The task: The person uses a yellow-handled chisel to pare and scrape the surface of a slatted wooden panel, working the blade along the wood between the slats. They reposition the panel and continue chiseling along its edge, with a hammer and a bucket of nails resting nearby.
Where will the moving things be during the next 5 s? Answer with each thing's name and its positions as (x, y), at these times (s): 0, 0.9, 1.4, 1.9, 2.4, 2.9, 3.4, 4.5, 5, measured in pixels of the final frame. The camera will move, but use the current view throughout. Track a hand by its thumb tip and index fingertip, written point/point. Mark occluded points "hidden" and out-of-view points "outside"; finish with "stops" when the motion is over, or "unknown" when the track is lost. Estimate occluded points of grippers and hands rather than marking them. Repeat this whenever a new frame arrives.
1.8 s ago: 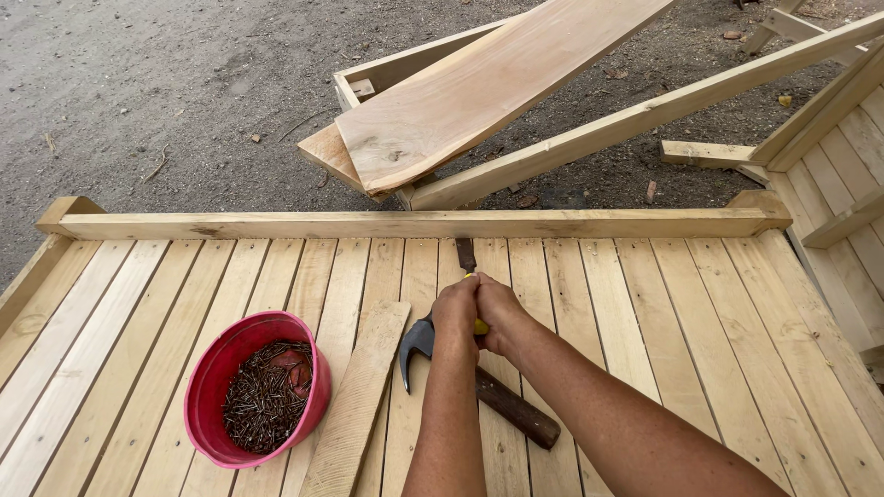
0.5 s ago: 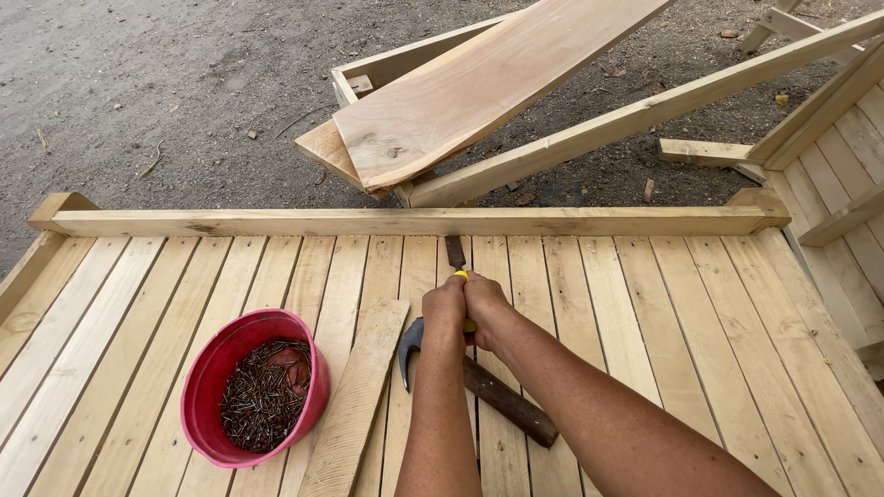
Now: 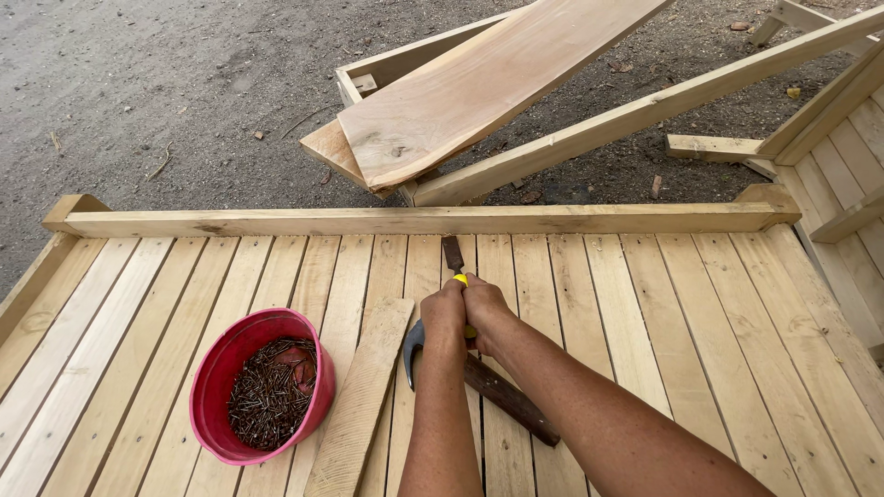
yellow-handled chisel: (459, 277) (453, 277) (481, 284) (462, 280) (505, 284) (480, 284) (474, 281) (464, 273) (467, 272)
left hand: (458, 283)/(465, 296) (461, 281)/(471, 290) (495, 288)/(487, 295) (472, 284)/(470, 291) (512, 292)/(510, 299) (491, 290)/(490, 297) (480, 285)/(481, 290) (459, 270)/(468, 279) (461, 271)/(464, 273)
right hand: (468, 280)/(462, 281) (467, 272)/(448, 285) (498, 290)/(481, 293) (478, 282)/(461, 285) (517, 294)/(506, 286) (495, 288)/(479, 288) (488, 291)/(483, 279) (474, 264)/(461, 271) (476, 266)/(471, 259)

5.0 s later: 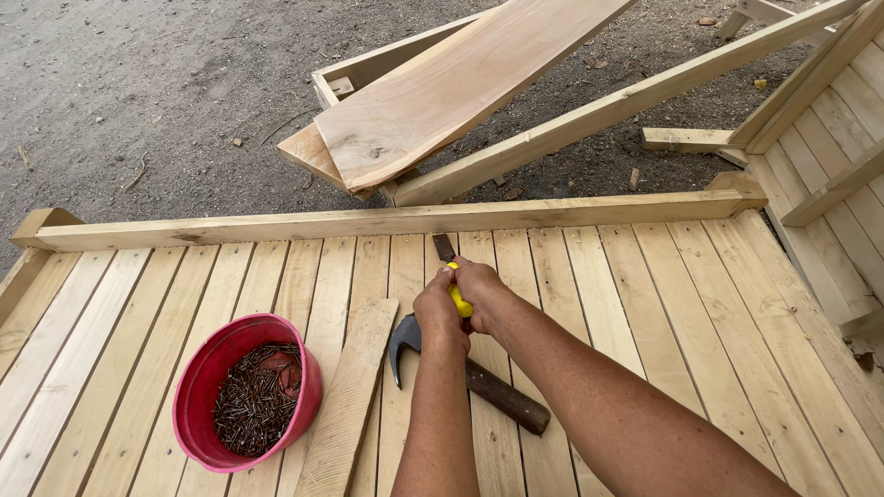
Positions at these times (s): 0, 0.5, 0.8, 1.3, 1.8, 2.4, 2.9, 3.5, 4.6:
yellow-handled chisel: (452, 271) (444, 274) (446, 274) (438, 275) (438, 275) (432, 277) (434, 278) (462, 281) (491, 264)
left hand: (446, 271)/(449, 272) (438, 274)/(444, 285) (443, 279)/(448, 285) (435, 280)/(439, 290) (432, 278)/(443, 286) (429, 285)/(435, 295) (433, 280)/(439, 291) (439, 287)/(443, 290) (427, 293)/(426, 286)
right hand: (461, 264)/(456, 258) (454, 277)/(452, 263) (453, 277)/(450, 263) (447, 281)/(446, 267) (444, 280)/(444, 265) (439, 285)/(439, 268) (442, 281)/(440, 268) (467, 300)/(464, 285) (498, 279)/(492, 261)

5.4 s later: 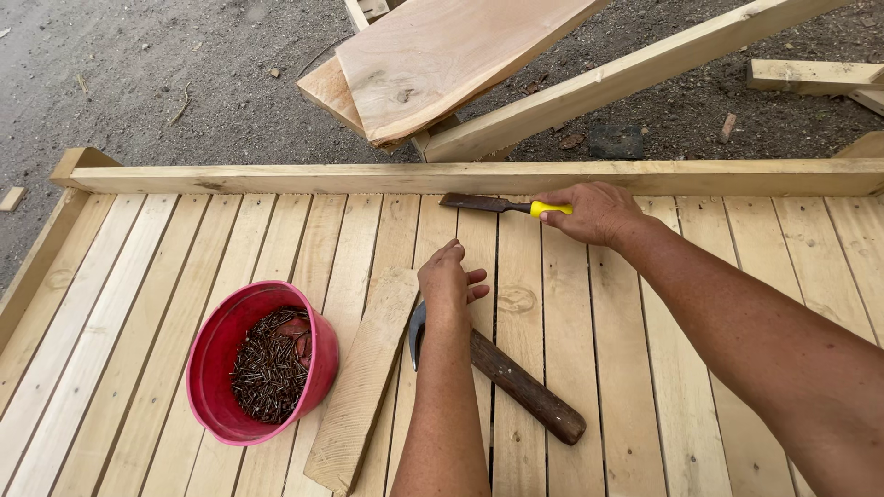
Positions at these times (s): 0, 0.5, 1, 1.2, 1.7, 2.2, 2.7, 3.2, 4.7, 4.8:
yellow-handled chisel: (530, 208) (536, 219) (464, 242) (456, 234) (460, 230) (452, 232) (457, 232) (455, 231) (450, 237) (448, 235)
left hand: (457, 256)/(454, 245) (463, 253)/(461, 244) (460, 235)/(464, 246) (447, 229)/(456, 241) (446, 224)/(460, 236) (439, 237)/(452, 246) (446, 235)/(461, 244) (445, 236)/(458, 243) (437, 245)/(448, 252) (436, 244)/(447, 250)
right hand: (536, 218)/(540, 204) (546, 234)/(549, 217) (460, 249)/(459, 255) (458, 237)/(464, 220) (457, 233)/(463, 214) (453, 241)/(461, 219) (457, 242)/(464, 219) (458, 240)/(464, 216) (448, 249)/(458, 223) (446, 247)/(457, 220)

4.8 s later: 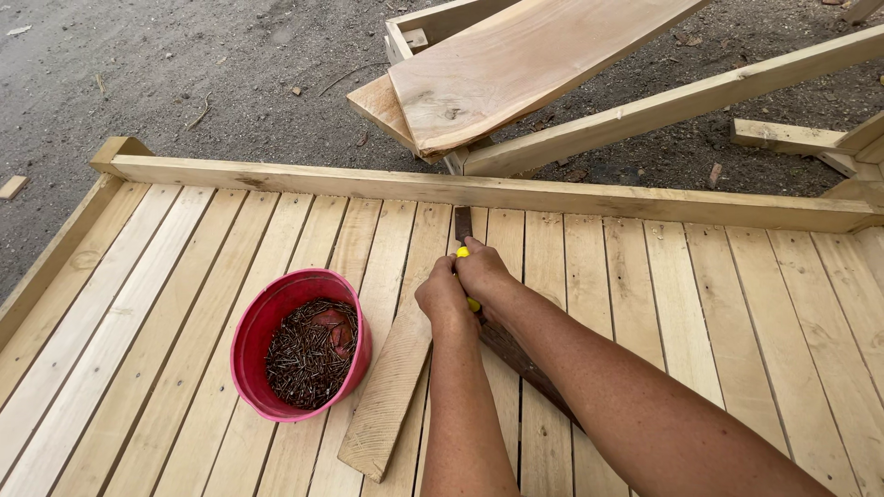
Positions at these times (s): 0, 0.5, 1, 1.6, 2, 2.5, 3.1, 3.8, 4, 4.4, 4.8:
yellow-handled chisel: (463, 251) (459, 251) (456, 254) (457, 254) (479, 249) (474, 246) (486, 245) (498, 249) (492, 248) stops
left hand: (452, 258)/(461, 266) (448, 259)/(454, 265) (442, 261)/(451, 265) (444, 263)/(451, 269) (472, 253)/(486, 272) (478, 248)/(495, 261) (486, 249)/(496, 259) (500, 251)/(497, 252) (491, 251)/(486, 249) (481, 252)/(494, 259) (483, 252)/(495, 257)
right hand: (461, 261)/(470, 239) (455, 262)/(468, 238) (451, 266)/(467, 240) (452, 267)/(469, 241) (477, 256)/(477, 241) (482, 246)/(464, 255) (491, 249)/(474, 247) (509, 254)/(490, 254) (498, 248)/(482, 249) (496, 258)/(489, 248) (493, 256)/(479, 256)

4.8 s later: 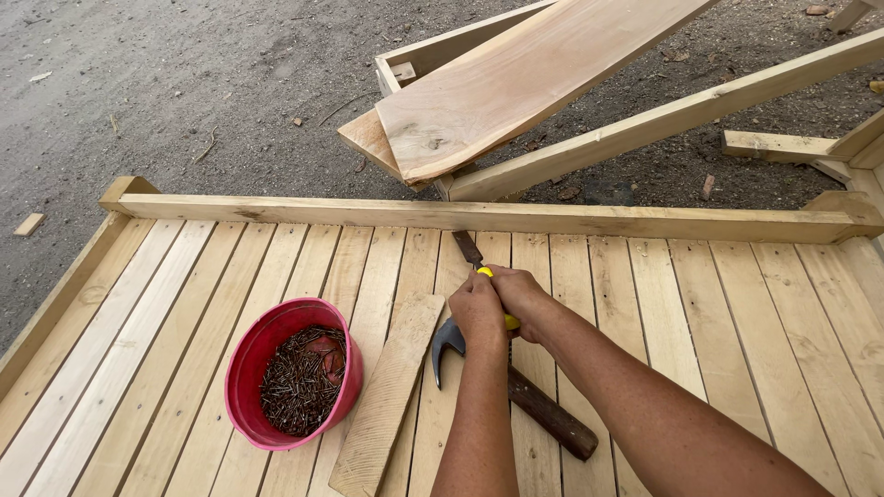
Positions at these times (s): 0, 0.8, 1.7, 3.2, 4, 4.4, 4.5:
yellow-handled chisel: (482, 272) (546, 271) (533, 274) (502, 258) (495, 253) (521, 256) (510, 262)
left hand: (478, 272)/(491, 276) (448, 280)/(442, 271) (452, 279)/(447, 270) (453, 276)/(449, 268) (451, 277)/(446, 271) (448, 277)/(441, 274) (446, 277)/(439, 275)
right hand: (487, 276)/(475, 276) (552, 283)/(551, 269) (537, 287)/(536, 271) (508, 266)/(509, 254) (500, 261)/(502, 250) (527, 267)/(529, 256) (520, 274)/(521, 263)

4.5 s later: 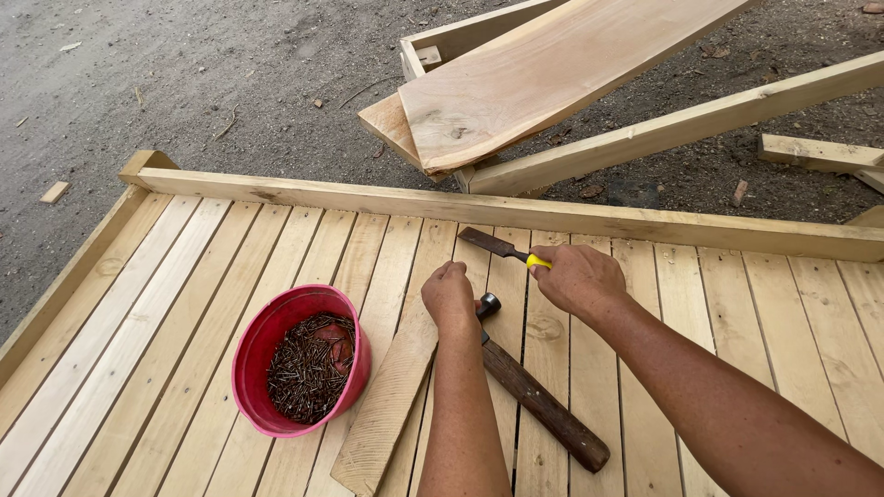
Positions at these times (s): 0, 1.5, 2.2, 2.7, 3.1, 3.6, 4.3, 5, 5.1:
yellow-handled chisel: (526, 258) (459, 270) (450, 266) (450, 268) (447, 265) (449, 264) (442, 266) stops
left hand: (460, 269)/(453, 267) (452, 268)/(456, 274) (440, 279)/(441, 263) (441, 283)/(442, 268) (434, 283)/(438, 273) (437, 282)/(439, 271) (428, 283)/(434, 276) stops
right hand: (536, 271)/(537, 260) (460, 281)/(459, 279) (451, 278)/(462, 257) (452, 275)/(460, 255) (448, 276)/(458, 256) (448, 273)/(458, 254) (443, 276)/(454, 258) stops

